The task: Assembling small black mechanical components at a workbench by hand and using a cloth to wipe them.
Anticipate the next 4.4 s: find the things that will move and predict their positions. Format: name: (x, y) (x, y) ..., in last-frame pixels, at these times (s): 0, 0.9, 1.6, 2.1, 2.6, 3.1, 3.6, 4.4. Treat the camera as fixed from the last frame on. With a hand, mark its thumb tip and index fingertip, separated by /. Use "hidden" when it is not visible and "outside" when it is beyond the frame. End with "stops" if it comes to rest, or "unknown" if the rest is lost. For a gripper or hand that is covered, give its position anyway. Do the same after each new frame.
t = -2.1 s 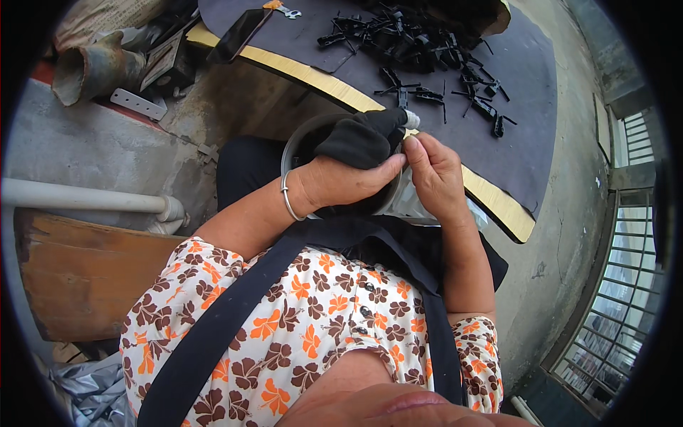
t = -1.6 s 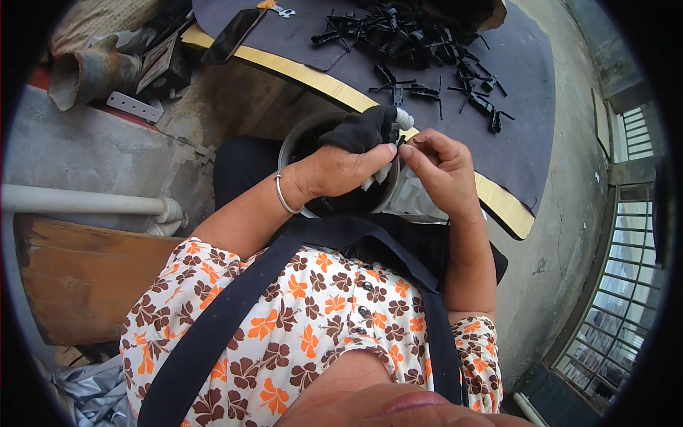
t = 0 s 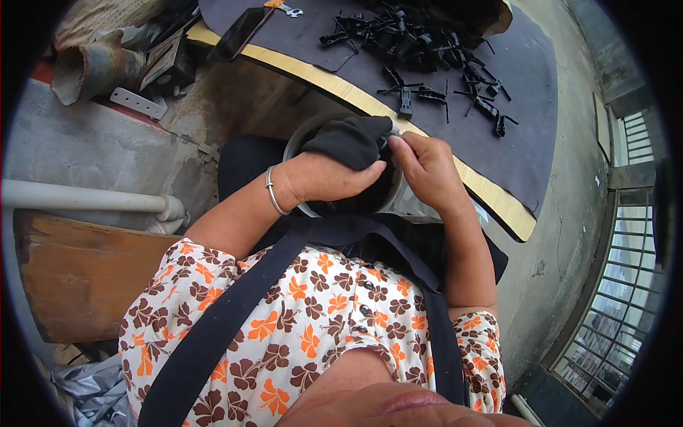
small metal trimming blade: (393, 137) (407, 154) (404, 127) (414, 147) (400, 134) (403, 137) (390, 138) (438, 145)
black plastic part: (406, 101) (391, 140) (392, 130) (383, 119) (392, 131) (386, 129) (386, 135) hidden
black plastic part: (432, 96) (432, 96) (432, 96) (432, 96) (432, 96) (432, 96) (432, 96) (419, 172)
left hand: (381, 159)/(388, 133) (396, 134)/(398, 128) (397, 138)/(399, 123) (387, 128)/(394, 115) (392, 143)/(400, 129) (391, 145)/(399, 128) (387, 155)/(392, 143) (404, 168)/(426, 146)
right hand: (391, 139)/(402, 152) (396, 156)/(404, 135) (397, 132)/(398, 149) (405, 150)/(406, 139) (396, 138)/(400, 155) (402, 139)/(403, 158) (388, 141)/(397, 157) (427, 153)/(426, 159)

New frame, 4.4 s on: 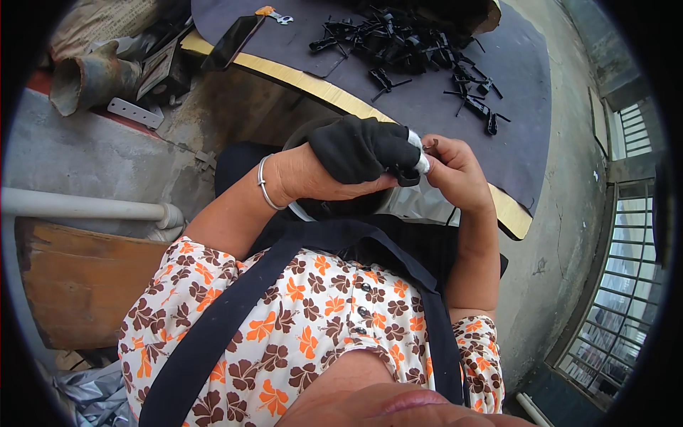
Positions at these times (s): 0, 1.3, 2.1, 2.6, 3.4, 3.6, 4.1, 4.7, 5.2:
small metal trimming blade: (429, 146) (400, 132) (406, 136) (410, 146) (402, 110) (407, 93) (411, 123) (395, 118) (414, 137)
black plastic part: (409, 174) (395, 135) (377, 123) (379, 128) hidden hidden hidden hidden hidden
black plastic part: (380, 81) (380, 81) (380, 81) (380, 81) (380, 81) (380, 81) (392, 114) (383, 122) (374, 106)
left hand: (395, 170)/(415, 148) (387, 147)/(404, 122) (392, 141)/(398, 112) (375, 134)/(392, 116) (350, 140)/(351, 123) (359, 119)/(351, 107) (387, 126)/(389, 112) (382, 129)/(386, 118) (379, 122)/(384, 106)
right hand: (418, 154)/(417, 160) (391, 135)/(393, 153) (402, 140)/(396, 146) (401, 148)/(402, 138) (391, 113)/(401, 111) (411, 99)/(414, 91) (393, 128)/(400, 123) (389, 121)/(386, 139) (401, 138)/(401, 131)

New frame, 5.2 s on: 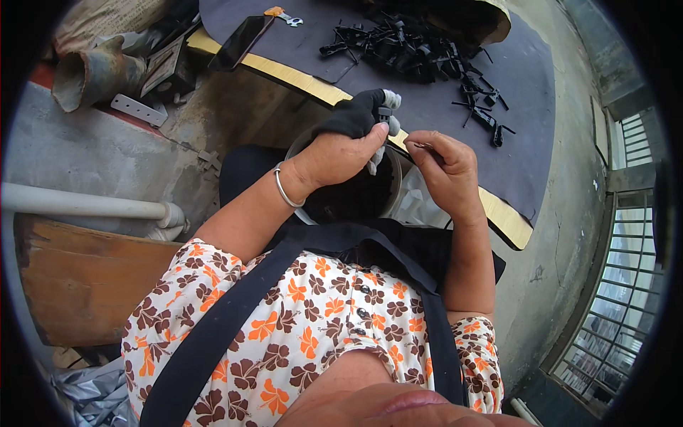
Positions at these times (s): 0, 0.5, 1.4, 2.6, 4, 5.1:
small metal trimming blade: (420, 145) (425, 146) (400, 149) (422, 173) (398, 172) (394, 169)
black plastic part: (383, 114) (392, 132) (392, 147) hidden hidden hidden
black plastic part: (485, 120) (485, 120) (485, 120) (410, 166) (383, 143) hidden
left hand: (387, 130)/(392, 113) (393, 137)/(406, 116) (391, 157)/(400, 148) (410, 169)/(426, 140) (386, 154)/(386, 139) (342, 178)/(353, 164)
right hand: (408, 147)/(408, 139) (413, 150)/(415, 136) (399, 151)/(399, 169) (418, 179)/(423, 167) (394, 174)/(393, 168) (387, 176)/(402, 189)

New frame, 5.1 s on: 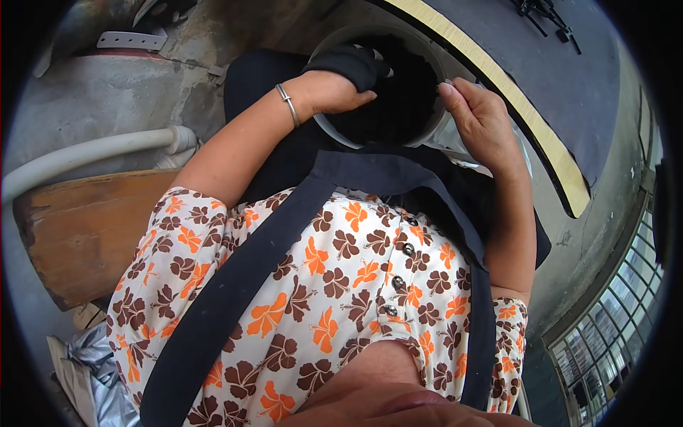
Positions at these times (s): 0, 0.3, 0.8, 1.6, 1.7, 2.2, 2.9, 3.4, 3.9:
small metal trimming blade: (445, 82) (443, 112) (438, 117) (470, 42) (467, 42) (474, 44) (465, 48) (421, 50) (466, 47)
black plastic part: hidden hidden hidden (465, 40) (463, 33) (460, 15) (461, 34) (421, 40) hidden
left hand: (378, 86)/(391, 71) (345, 97)/(349, 94) (368, 115)/(370, 105) (449, 56)/(457, 42) (450, 53)/(455, 40) (455, 39)/(450, 30) (450, 47)/(459, 26) (416, 66)/(412, 65) outside
right hand: (437, 88)/(452, 107) (442, 115)/(460, 128) (436, 124)/(451, 128) (470, 44)/(472, 63) (466, 46)/(468, 65) (474, 49)/(462, 51) (460, 53)/(456, 70) (422, 50)/(414, 80) (460, 49)/(461, 82)

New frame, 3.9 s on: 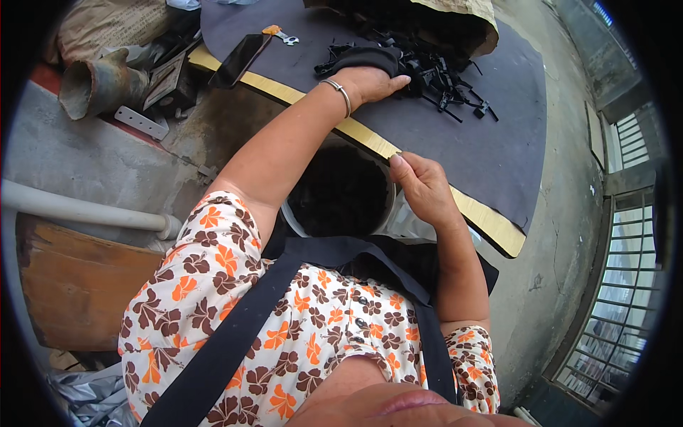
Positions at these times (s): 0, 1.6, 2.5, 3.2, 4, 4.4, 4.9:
small metal trimming blade: (398, 154) (415, 168) (413, 140) (411, 149) (399, 149) (412, 141) hidden
black plastic part: hidden (402, 151) (404, 139) (392, 135) (390, 147) hidden hidden
black plastic part: hidden (369, 109) (369, 109) (369, 109) (369, 109) (369, 109) (389, 117)
left hand: (407, 76)/(398, 57) (395, 156)/(401, 144) (397, 155)/(402, 136) (398, 150)/(394, 133) (388, 163)/(394, 150) (368, 127)/(355, 117) (384, 107)/(375, 115)
right hand: (392, 157)/(397, 181) (394, 161)/(408, 159) (409, 144)/(396, 161) (403, 154)/(400, 147) (390, 155)/(387, 169) (402, 146)/(412, 165) (404, 147)/(417, 135)

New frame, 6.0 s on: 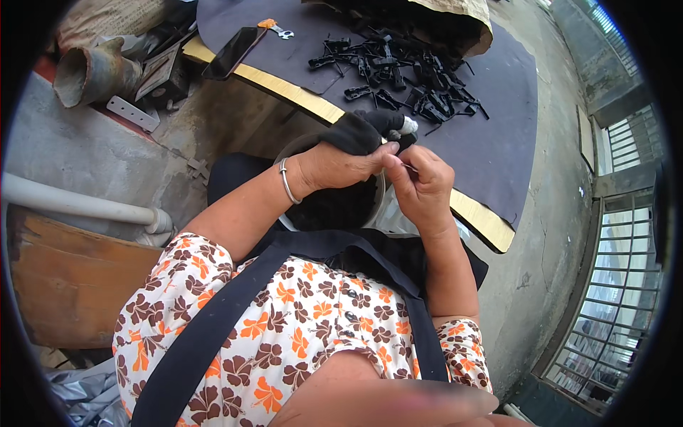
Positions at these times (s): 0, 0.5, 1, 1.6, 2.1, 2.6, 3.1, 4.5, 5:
small metal trimming blade: (408, 165) (415, 142) (400, 141) (404, 152) (378, 156) (401, 154) (399, 152) (394, 160) (400, 150)
black plastic part: (404, 141) (389, 142) (388, 142) (387, 146) (374, 152) hidden hidden hidden hidden
black plastic part: (357, 93) (357, 93) (357, 93) (357, 93) (357, 93) (362, 91) (386, 136) (382, 124) (389, 142)
left hand: (397, 147)/(405, 126) (391, 154)/(396, 139) (385, 151)/(388, 135) (388, 159)/(400, 139) (372, 164)/(374, 147) (356, 99)/(349, 93) (390, 151)/(388, 131) (387, 140)/(392, 115) (389, 155)/(397, 142)
right hand: (386, 154)/(403, 168) (406, 144)/(410, 159) (395, 145)/(382, 155) (394, 154)/(399, 156) (375, 158)/(377, 177) (389, 152)/(398, 162) (385, 157)/(381, 163) (400, 153)/(398, 149) (396, 152)/(397, 164)

